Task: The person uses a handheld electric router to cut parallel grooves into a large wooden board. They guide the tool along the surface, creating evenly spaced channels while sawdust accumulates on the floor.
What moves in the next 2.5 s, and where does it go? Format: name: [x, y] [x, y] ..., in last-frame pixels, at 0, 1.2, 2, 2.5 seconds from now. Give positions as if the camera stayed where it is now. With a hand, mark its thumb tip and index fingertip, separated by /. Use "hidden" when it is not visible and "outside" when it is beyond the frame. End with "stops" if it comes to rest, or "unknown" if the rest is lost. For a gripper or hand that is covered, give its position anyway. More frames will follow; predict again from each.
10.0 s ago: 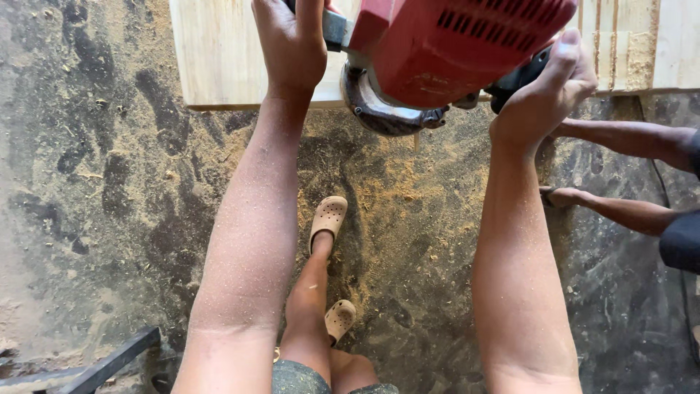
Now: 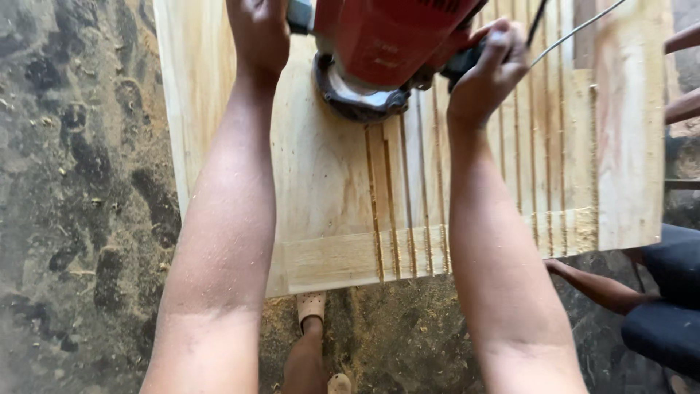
left hand: outside outside/[275, 11] outside/[276, 3] outside
right hand: [507, 26]/[480, 44] [477, 36]/[456, 64] [480, 27]/[460, 56] [480, 25]/[460, 54]

